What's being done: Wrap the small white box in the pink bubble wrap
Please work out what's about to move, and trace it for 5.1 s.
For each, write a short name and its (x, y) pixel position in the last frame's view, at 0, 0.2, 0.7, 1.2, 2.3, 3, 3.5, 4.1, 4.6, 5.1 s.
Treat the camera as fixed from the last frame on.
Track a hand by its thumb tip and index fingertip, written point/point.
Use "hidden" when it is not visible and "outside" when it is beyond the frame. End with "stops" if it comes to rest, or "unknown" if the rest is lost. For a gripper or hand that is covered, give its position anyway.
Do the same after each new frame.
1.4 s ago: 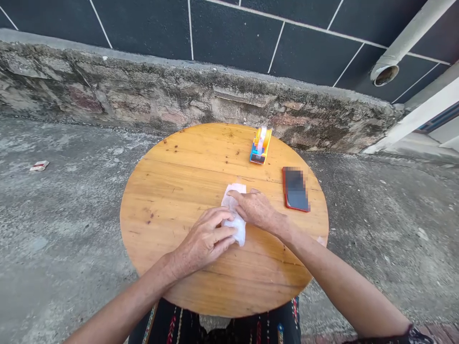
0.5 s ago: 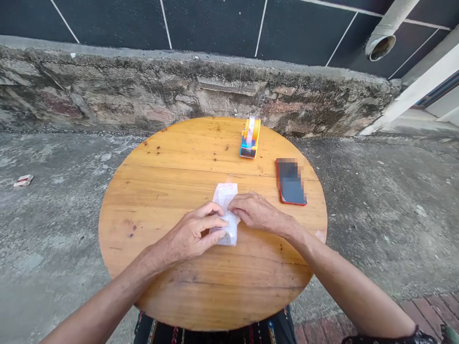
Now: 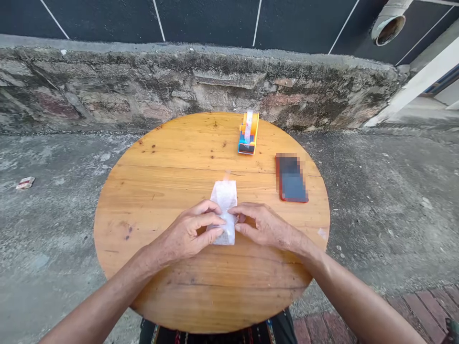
pale pink bubble wrap: (224, 212) (224, 212) (224, 209) (225, 207) (222, 201) (224, 198) (224, 197) (223, 221) stops
small white box: (224, 226) (224, 226) (223, 221) (224, 219) (223, 204) (224, 199) (224, 195) (223, 221) stops
small strip of clear tape: (227, 176) (227, 176) (227, 176) (227, 176) (227, 176) (227, 176) (227, 176) (222, 202) (219, 203) (217, 202)
left hand: (219, 228)/(226, 227) (221, 224)/(227, 224) (226, 210)/(224, 216) (229, 205)/(226, 214) (221, 197)/(227, 195) (221, 184)/(221, 188) (221, 182)/(215, 194) (215, 221)/(219, 208) (218, 225)/(224, 220) (219, 223)/(225, 221)
right hand: (239, 226)/(227, 218) (239, 226)/(228, 222) (238, 223)/(225, 215) (228, 232)/(225, 205) (226, 209)/(226, 201) (226, 198)/(230, 184) (229, 190)/(229, 196) (228, 216)/(228, 218) (228, 218)/(225, 217) (238, 193)/(234, 193)

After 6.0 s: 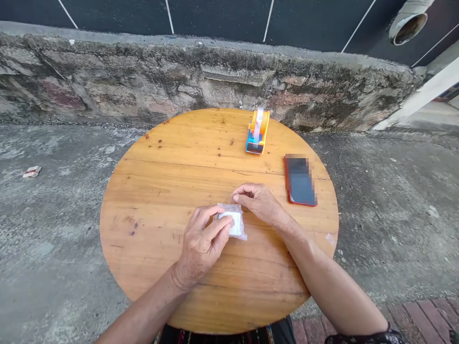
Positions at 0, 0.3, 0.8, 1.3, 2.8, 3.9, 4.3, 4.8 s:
small strip of clear tape: (233, 201) (233, 203) (231, 210) (232, 214) hidden hidden hidden hidden
right hand: (234, 196)/(233, 201) (234, 199)/(232, 205) (235, 207)/(230, 214) (235, 210)/(229, 218) (239, 209)/(230, 212) (246, 204)/(231, 201) (242, 208)/(228, 209) (243, 209)/(228, 210)

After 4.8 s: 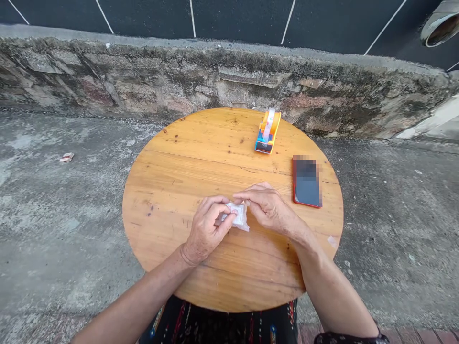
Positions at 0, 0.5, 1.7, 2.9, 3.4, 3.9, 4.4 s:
pale pink bubble wrap: (237, 216) (236, 216) (235, 215) (234, 209) stops
small white box: (235, 215) (235, 215) (235, 214) (234, 208) (235, 206) stops
left hand: (232, 213)/(231, 214) (231, 214)/(231, 215) (231, 217)/(232, 213) (232, 220)/(229, 189) (233, 221)/(230, 187) (225, 218)/(224, 185) (226, 221)/(226, 184)
right hand: (247, 201)/(233, 200) (243, 202)/(229, 202) (256, 193)/(243, 187) (242, 221)/(236, 189) (242, 216)/(236, 186) (242, 218)/(238, 185) (242, 225)/(240, 183)

